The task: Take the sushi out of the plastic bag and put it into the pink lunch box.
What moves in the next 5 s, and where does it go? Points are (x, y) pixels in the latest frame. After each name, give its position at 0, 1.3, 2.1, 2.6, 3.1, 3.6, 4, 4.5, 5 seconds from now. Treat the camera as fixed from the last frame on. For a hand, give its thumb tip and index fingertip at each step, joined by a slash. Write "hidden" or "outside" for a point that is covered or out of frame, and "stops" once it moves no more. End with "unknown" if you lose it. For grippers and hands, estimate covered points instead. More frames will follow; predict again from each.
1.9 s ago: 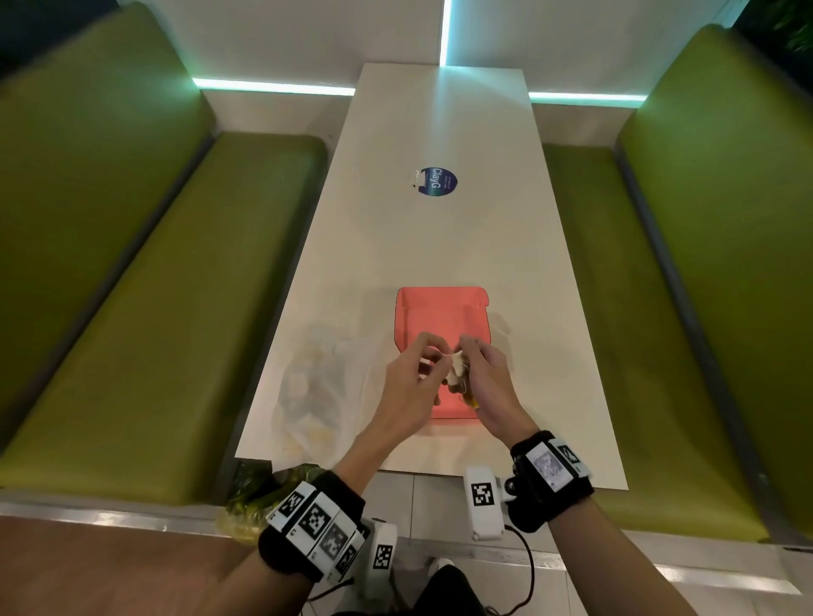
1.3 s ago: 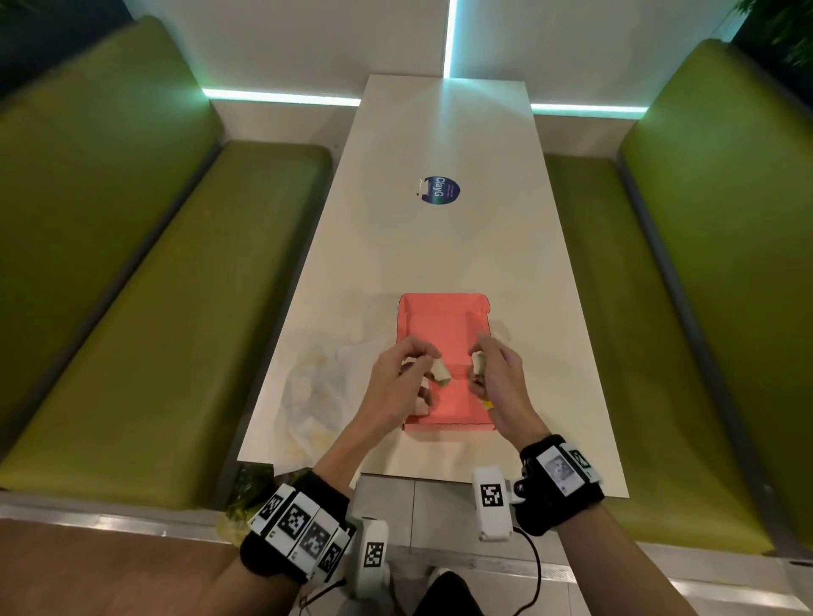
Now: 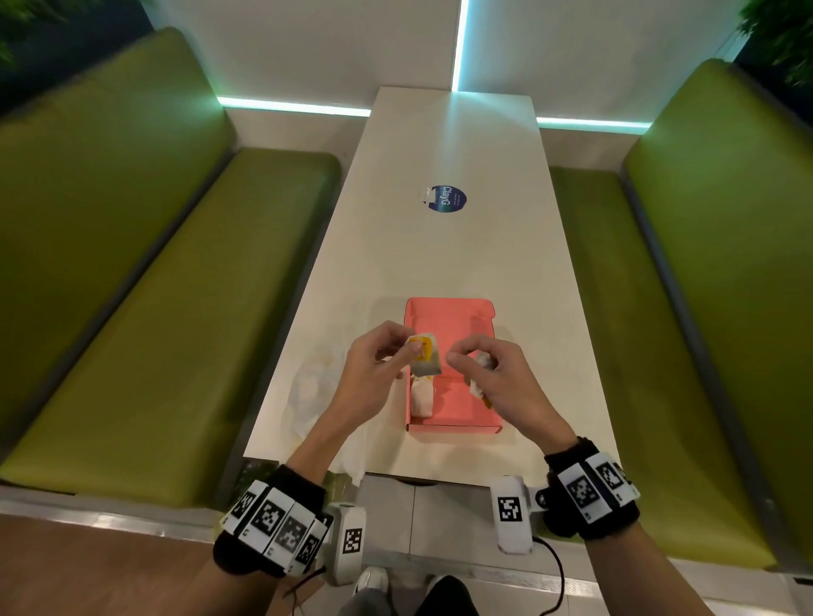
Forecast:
white sushi packet with yellow label: (424, 354) (413, 355) (416, 344) (421, 334) (423, 330) (436, 372) (436, 388) (427, 408) (420, 397)
white sushi packet with yellow label: (483, 371) (485, 364) (469, 383) (469, 384) (466, 404) (480, 374) (473, 380) hidden hidden
left hand: (416, 342)/(416, 346) (409, 336)/(407, 342) (402, 332)/(404, 335) (417, 344)/(413, 335) (422, 343)/(420, 331) (435, 384)/(421, 363) (437, 386)/(428, 381) (416, 416)/(414, 407) (437, 443)/(433, 417)
right hand: (451, 355)/(452, 362) (455, 334)/(454, 342) (430, 368)/(434, 375) (435, 366)/(427, 366) (428, 391)/(414, 361) (441, 363)/(444, 367) (437, 381)/(440, 384) (431, 406)/(433, 410) (424, 392)/(417, 393)

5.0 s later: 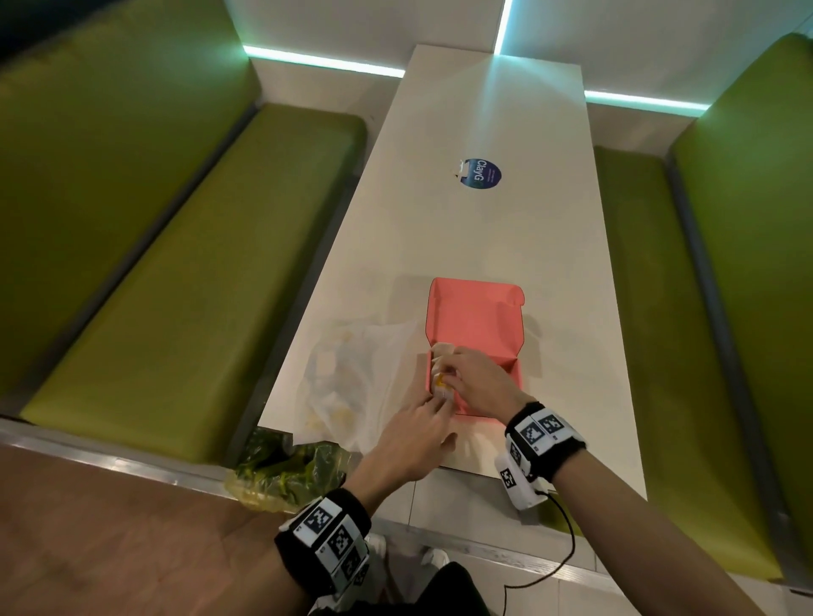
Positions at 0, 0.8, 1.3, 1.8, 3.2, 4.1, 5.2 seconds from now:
white sushi packet with yellow label: hidden hidden (488, 360) (471, 352) (471, 349) (469, 341) (455, 340)
left hand: (455, 431)/(453, 404) (466, 428)/(459, 395) (495, 369)/(495, 361) (453, 348)/(463, 348) (460, 338)/(457, 343) (457, 346)/(458, 343) (441, 342)/(449, 340)
right hand: (445, 378)/(437, 379) (446, 370)/(446, 370) (501, 329)/(479, 341) (509, 344)/(498, 347) (489, 356)/(469, 358) (476, 353)/(463, 363) (474, 360)/(473, 362)

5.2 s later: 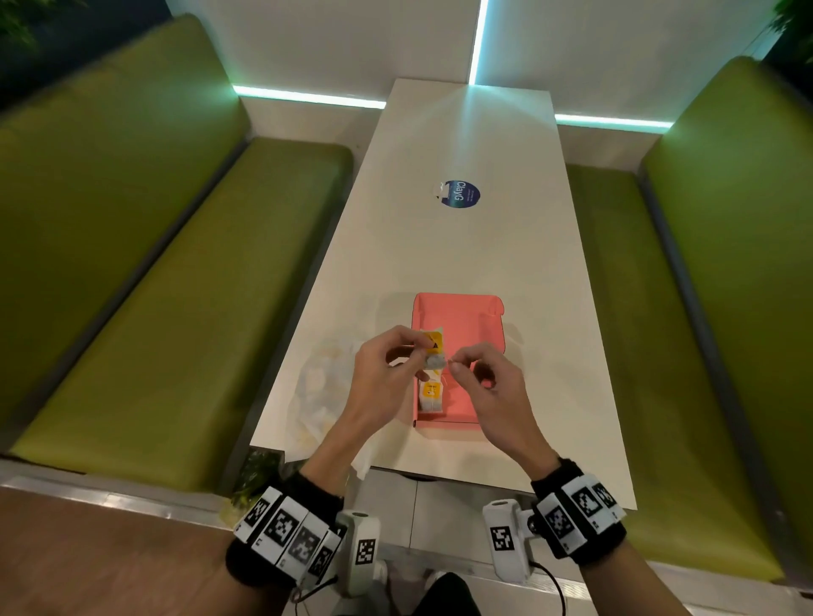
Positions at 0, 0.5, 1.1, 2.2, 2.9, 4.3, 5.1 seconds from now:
white sushi packet with yellow label: (434, 348) (434, 339) (429, 343) (455, 394) (426, 394) hidden (435, 404)
white sushi packet with yellow label: hidden hidden hidden hidden hidden (473, 373) (449, 369)
left hand: (422, 350)/(429, 348) (421, 345)/(428, 341) (421, 347)/(423, 338) (425, 409)/(424, 400) (441, 439)/(437, 416) (477, 371)/(470, 376) (448, 372)/(439, 361)
right hand: (453, 366)/(452, 368) (445, 371)/(438, 369) (434, 397)/(420, 371) (457, 385)/(453, 385) (432, 390)/(425, 380) (490, 330)/(474, 325) (457, 370)/(467, 349)

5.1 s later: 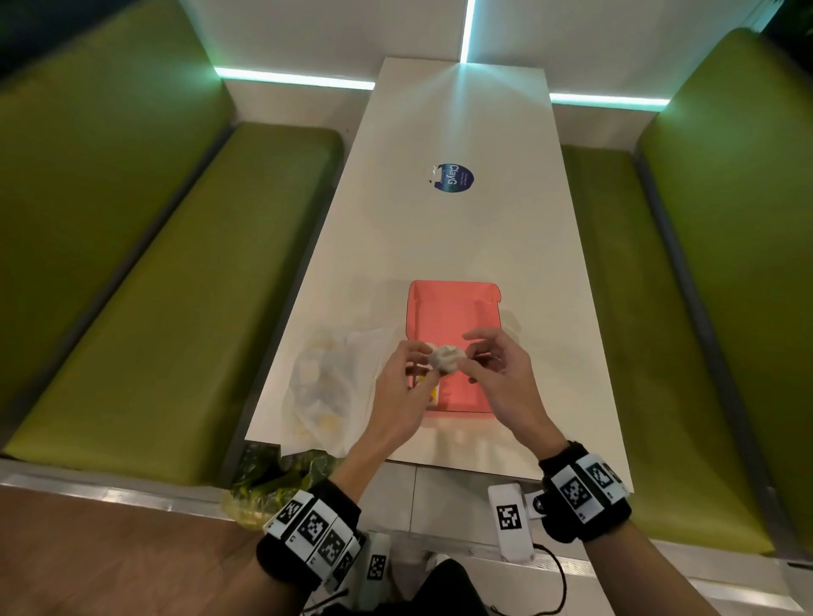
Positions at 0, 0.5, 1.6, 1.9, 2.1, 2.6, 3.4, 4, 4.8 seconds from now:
white sushi packet with yellow label: (445, 359) (460, 353) (438, 363) (437, 351) (438, 350) (438, 339) (438, 371) (424, 386) (425, 382)
left hand: (443, 363)/(434, 351) (468, 379)/(453, 347) (431, 355)/(437, 356) (425, 348)/(429, 345) (427, 347)/(431, 343) (427, 341)/(431, 330) (432, 375)/(419, 360) (432, 423)/(434, 404) (437, 427)/(430, 409)
right hand: (453, 360)/(463, 338) (465, 344)/(474, 336) (455, 372)/(451, 384) (458, 380)/(448, 380) (450, 384)/(438, 377) (439, 403)/(428, 365) (448, 371)/(450, 371) (431, 393)/(432, 393) (430, 399)/(423, 397)

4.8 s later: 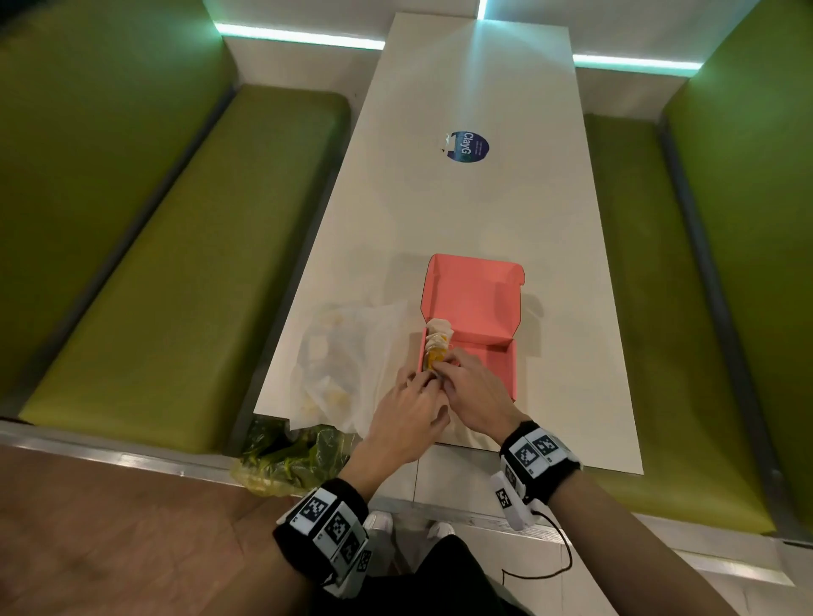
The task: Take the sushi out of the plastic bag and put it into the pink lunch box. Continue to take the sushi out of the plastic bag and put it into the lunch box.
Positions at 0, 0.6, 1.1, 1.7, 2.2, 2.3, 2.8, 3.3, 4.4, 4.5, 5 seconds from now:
white sushi packet with yellow label: hidden hidden hidden hidden hidden hidden (364, 356) (425, 340) (459, 348) (459, 348) (457, 328)
bunch of white and yellow sushi packets: hidden hidden hidden hidden hidden hidden (370, 343) (444, 322) (505, 351) (501, 352) (495, 353)
translucent white plastic bag: (346, 363) (344, 345) (330, 346) (325, 346) (321, 335) (315, 331) (329, 353) (338, 358) stops
left hand: (447, 406)/(440, 387) (375, 361)/(371, 350) (325, 340)/(321, 341) (333, 346)/(330, 345) (350, 346)/(344, 335) (351, 339)/(344, 329) (341, 351)/(347, 329) (371, 317)/(375, 299) (468, 349)/(456, 348) (463, 349)/(460, 344) (466, 333)/(471, 330)
right hand: (440, 377)/(433, 374) (391, 367)/(377, 357) (346, 370)/(334, 351) (342, 345)/(346, 353) (362, 349)/(343, 345) (363, 342)/(360, 326) (365, 362)/(368, 363) (432, 342)/(422, 338) (503, 335)/(496, 334) (494, 328)/(492, 334) (485, 331)/(484, 335)

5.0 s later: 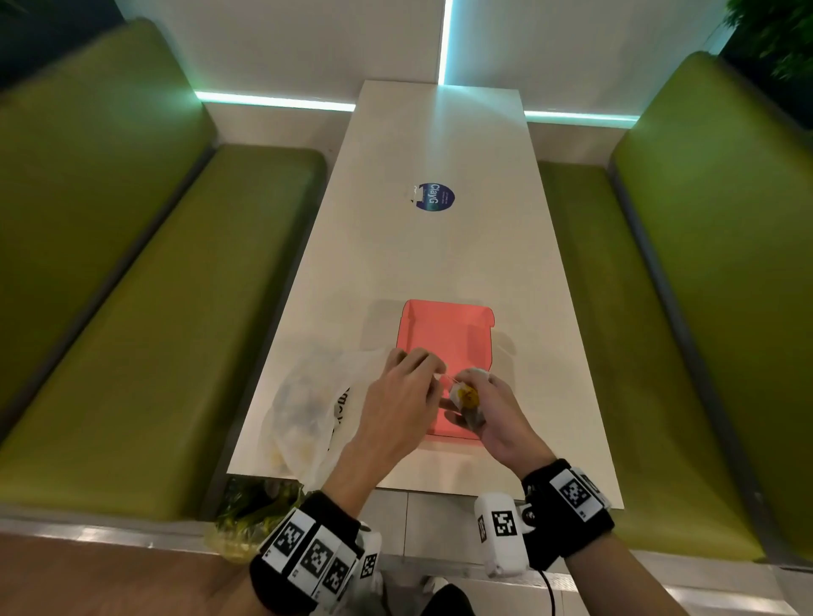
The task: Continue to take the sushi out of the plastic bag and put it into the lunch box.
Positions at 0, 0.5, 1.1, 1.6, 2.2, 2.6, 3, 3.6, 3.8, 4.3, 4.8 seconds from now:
white sushi packet with yellow label: (427, 374) (424, 354) (423, 363) (409, 361) (412, 370) (411, 364) (432, 382) (410, 422) (410, 422) (417, 370) (423, 382)
bunch of white and yellow sushi packets: (466, 396) (480, 400) (460, 373) (452, 398) (447, 412) (440, 431) (474, 358) (473, 393) (452, 410) (448, 368) (465, 375)
left hand: (437, 378)/(441, 375) (419, 358)/(425, 354) (410, 363)/(417, 364) (398, 357)/(404, 355) (407, 373)/(412, 367) (402, 366)/(405, 360) (422, 375)/(418, 375) (392, 394)/(399, 389) (390, 398)/(394, 396) (417, 403)/(411, 376) (421, 392)/(419, 379)
right hand: (456, 374)/(455, 379) (477, 377)/(471, 384) (434, 366)/(428, 370) (422, 388)/(413, 390) (419, 406)/(409, 391) (412, 427)/(405, 383) (442, 358)/(438, 353) (462, 394)/(460, 401) (440, 421)/(435, 409) (426, 376)/(427, 362) (432, 383)/(437, 361)

